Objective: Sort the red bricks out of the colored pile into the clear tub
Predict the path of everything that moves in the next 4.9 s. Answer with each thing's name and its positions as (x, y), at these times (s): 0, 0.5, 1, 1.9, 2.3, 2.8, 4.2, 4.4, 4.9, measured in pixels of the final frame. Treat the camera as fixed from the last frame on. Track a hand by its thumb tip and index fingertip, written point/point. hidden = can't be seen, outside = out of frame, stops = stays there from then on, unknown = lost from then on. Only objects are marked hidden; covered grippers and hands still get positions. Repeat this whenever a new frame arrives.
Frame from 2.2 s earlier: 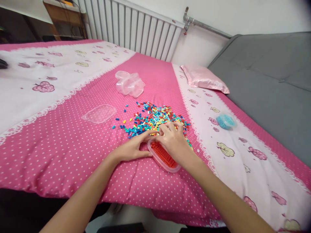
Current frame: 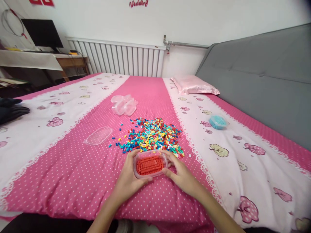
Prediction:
small red brick: hidden hidden hidden hidden (175, 160) (172, 163) (160, 154) (159, 155) hidden
right hand: (162, 168)/(159, 151) (177, 151)/(173, 146) (184, 157)/(181, 153) (174, 160)/(171, 163) (173, 162)/(170, 163) (169, 164)/(167, 167) (160, 160)/(156, 157) (160, 158)/(157, 159) (160, 155)/(158, 159)

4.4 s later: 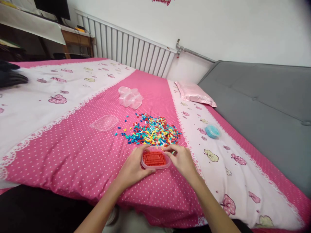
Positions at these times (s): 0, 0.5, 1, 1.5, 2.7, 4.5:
right hand: (166, 152)/(162, 152) (165, 150)/(162, 153) (164, 150)/(163, 151) (165, 152)/(162, 151) (176, 155)/(169, 152) (161, 169)/(164, 147)

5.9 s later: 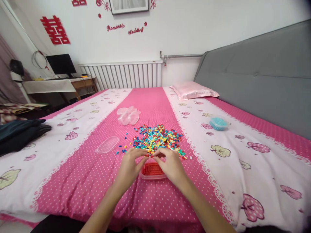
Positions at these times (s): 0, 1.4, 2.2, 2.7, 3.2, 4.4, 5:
right hand: (154, 157)/(151, 157) (157, 158)/(154, 158) (157, 158)/(154, 158) (161, 157)/(160, 158) (157, 154)/(157, 156) (160, 157)/(157, 161) (160, 156)/(157, 161)

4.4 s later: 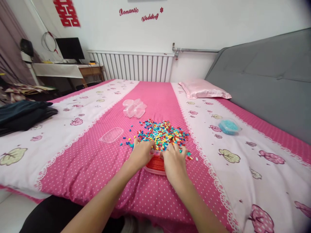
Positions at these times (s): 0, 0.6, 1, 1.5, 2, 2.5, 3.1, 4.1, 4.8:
left hand: (149, 154)/(155, 151) (150, 155)/(155, 151) (151, 155)/(155, 151) (151, 154)/(151, 150) (144, 134)/(146, 132) (162, 133)/(164, 130) (162, 129)/(160, 125) (158, 149)/(159, 151) (154, 154)/(156, 152)
right hand: (165, 153)/(161, 157) (165, 153)/(161, 157) (163, 153)/(160, 156) (171, 153)/(166, 151) (188, 157)/(182, 151) (190, 158)/(184, 152) (188, 159)/(183, 152) (162, 153)/(159, 149) (162, 151)/(159, 151)

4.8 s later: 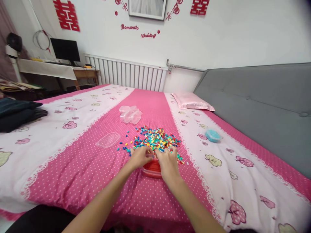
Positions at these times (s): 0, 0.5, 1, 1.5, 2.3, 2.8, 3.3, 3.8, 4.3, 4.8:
small red brick: hidden hidden hidden hidden hidden (160, 135) (162, 160) hidden hidden hidden
left hand: (152, 158)/(153, 157) (152, 160)/(152, 156) (151, 161)/(153, 156) (146, 149)/(147, 148) (159, 137)/(158, 133) (161, 136)/(159, 134) (162, 161)/(162, 160) (161, 161)/(164, 160) stops
right hand: (160, 155)/(157, 156) (160, 155)/(157, 156) (161, 155)/(155, 158) (166, 157)/(157, 158) (185, 153)/(180, 153) (188, 155)/(184, 155) (184, 160)/(179, 159) (185, 161)/(179, 160) (184, 162)/(178, 162) (184, 162)/(178, 164)

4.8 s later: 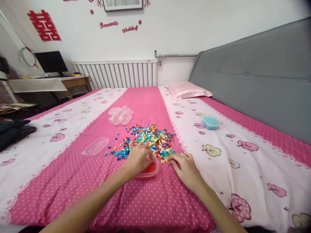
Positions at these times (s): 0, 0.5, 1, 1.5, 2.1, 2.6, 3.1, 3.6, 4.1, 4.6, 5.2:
left hand: (151, 159)/(152, 161) (150, 159)/(152, 161) (147, 151)/(149, 153) (145, 156)/(156, 161) (150, 147)/(157, 151) (166, 139)/(165, 135) (165, 138)/(164, 133) (171, 135)/(169, 130) (169, 132)/(168, 128) (136, 155)/(138, 156) (133, 160)/(135, 162)
right hand: (173, 160)/(167, 163) (173, 161)/(167, 163) (173, 161)/(167, 163) (172, 162)/(165, 163) (172, 161)/(166, 162) (176, 158)/(169, 155) (176, 165)/(170, 156) (176, 162)/(171, 157) (176, 163)/(171, 157) (176, 166)/(170, 159) (176, 166)/(170, 159)

